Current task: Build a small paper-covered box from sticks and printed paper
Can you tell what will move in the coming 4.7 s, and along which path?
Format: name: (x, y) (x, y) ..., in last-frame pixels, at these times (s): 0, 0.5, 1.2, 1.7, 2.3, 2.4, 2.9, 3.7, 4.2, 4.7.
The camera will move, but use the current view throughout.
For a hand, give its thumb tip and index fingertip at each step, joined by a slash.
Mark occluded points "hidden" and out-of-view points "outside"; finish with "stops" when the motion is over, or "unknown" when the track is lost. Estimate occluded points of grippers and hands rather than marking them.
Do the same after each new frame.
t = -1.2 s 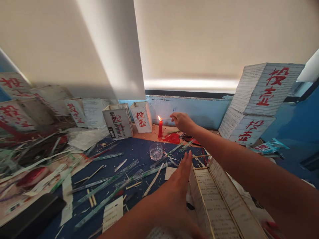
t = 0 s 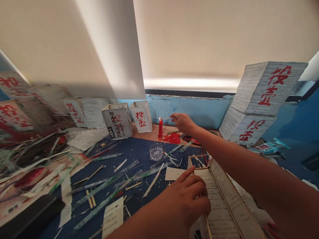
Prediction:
paper-covered stick box frame: (221, 202) (218, 196) (213, 193) stops
translucent glue stick: (168, 118) (168, 117) (193, 105) (203, 131) (201, 145) (200, 147) (198, 149) (199, 148) (200, 153) (201, 158)
left hand: (211, 236)/(211, 224) outside/(205, 215) (191, 166)/(183, 161) (201, 181)/(186, 194) (204, 193)/(190, 208) (204, 192)/(190, 209) (205, 192)/(190, 211) (205, 193)/(191, 211) (205, 192)/(190, 213) outside/(185, 234)

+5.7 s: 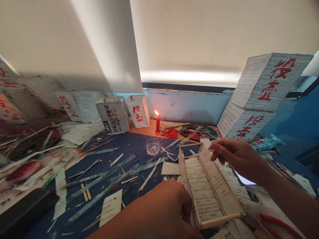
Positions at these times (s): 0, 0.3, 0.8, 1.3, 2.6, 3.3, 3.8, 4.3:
paper-covered stick box frame: (209, 187) (209, 186) (209, 187) (209, 187) (209, 184) (208, 183) (205, 181) (203, 175)
translucent glue stick: (199, 154) (202, 140) (197, 149) (199, 156) (198, 154) (203, 171) (198, 160) (197, 155)
left hand: outside/(188, 235) outside/(189, 235) outside/(190, 238) outside/(189, 238) outside/(200, 225) outside/(196, 232) outside/(197, 231) (202, 224)/(198, 220)
right hand: (213, 146)/(210, 152) (213, 137)/(206, 139) (206, 145)/(204, 150) (207, 151)/(206, 154) (207, 149)/(207, 155) (212, 163)/(213, 168) (206, 153)/(206, 158) (206, 149)/(206, 156)

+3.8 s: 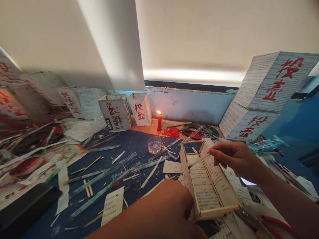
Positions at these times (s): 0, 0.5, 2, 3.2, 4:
translucent glue stick: (201, 159) (199, 155) (167, 113) stops
left hand: outside/(199, 229) (204, 223)/(199, 218) (201, 217)/(197, 206) stops
right hand: (209, 152)/(209, 157) (209, 148)/(209, 155) (170, 113)/(170, 112) stops

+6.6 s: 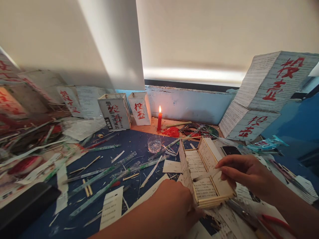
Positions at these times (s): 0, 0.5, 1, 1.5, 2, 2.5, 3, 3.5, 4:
translucent glue stick: (206, 175) (203, 166) (209, 183) (205, 174) (207, 184) (207, 180) (209, 185) (209, 187) (225, 140)
left hand: (200, 215)/(197, 209) (200, 215)/(199, 208) (200, 215)/(202, 204) (200, 214)/(199, 207) (200, 214)/(200, 206) (201, 213)/(200, 205) (201, 213)/(196, 207) (201, 213)/(194, 209) (186, 217)/(175, 193)
right hand: (219, 168)/(216, 169) (217, 165)/(213, 164) (222, 174)/(219, 174) (218, 168)/(215, 170) (223, 178)/(219, 180) (220, 172)/(216, 173) (223, 178)/(220, 182) (222, 177)/(218, 180) (243, 146)/(231, 135)

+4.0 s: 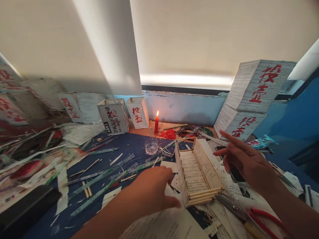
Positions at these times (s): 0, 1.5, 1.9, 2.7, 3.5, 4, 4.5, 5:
translucent glue stick: (214, 139) (226, 131) (215, 134) (212, 136) (213, 138) (213, 139) (213, 140) (222, 128)
left hand: (179, 212)/(170, 192) (196, 132)/(192, 119) (192, 156)/(183, 141) (208, 171)/(185, 144) (211, 172)/(187, 144) (207, 161)/(187, 139) (216, 188)/(189, 150) (222, 205)/(192, 155)
right hand: (228, 145)/(220, 135) (221, 144)/(221, 133) (214, 146)/(216, 138) (212, 150)/(214, 140) (212, 153)/(214, 141) (212, 153)/(213, 142) (211, 154)/(212, 142) (217, 153)/(220, 135)

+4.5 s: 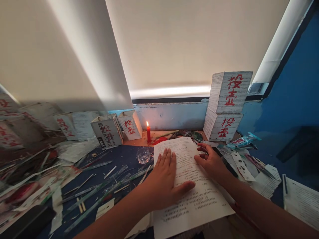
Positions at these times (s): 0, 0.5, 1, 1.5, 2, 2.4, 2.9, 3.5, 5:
translucent glue stick: (197, 143) (198, 131) (183, 146) (184, 146) (184, 145) (186, 146) (185, 147) (184, 145) (195, 136)
printed paper sheet: (187, 186) (188, 185) (181, 184) (178, 185) (177, 184) (178, 184) (179, 185) (177, 184) (187, 180)
left hand: (194, 186)/(175, 155) (198, 200)/(177, 159) (192, 187)/(175, 154) (176, 151)/(172, 147) (172, 142)/(168, 138) (175, 150)/(170, 143) (177, 153)/(170, 144) (171, 140)/(167, 136) (180, 148)/(177, 144)
right hand: (196, 156)/(197, 145) (196, 154)/(198, 138) (188, 175)/(183, 152) (189, 174)/(184, 152) (188, 175)/(183, 152) (189, 174)/(185, 150) (192, 170)/(184, 150) (192, 170)/(184, 150) (197, 158)/(194, 142)

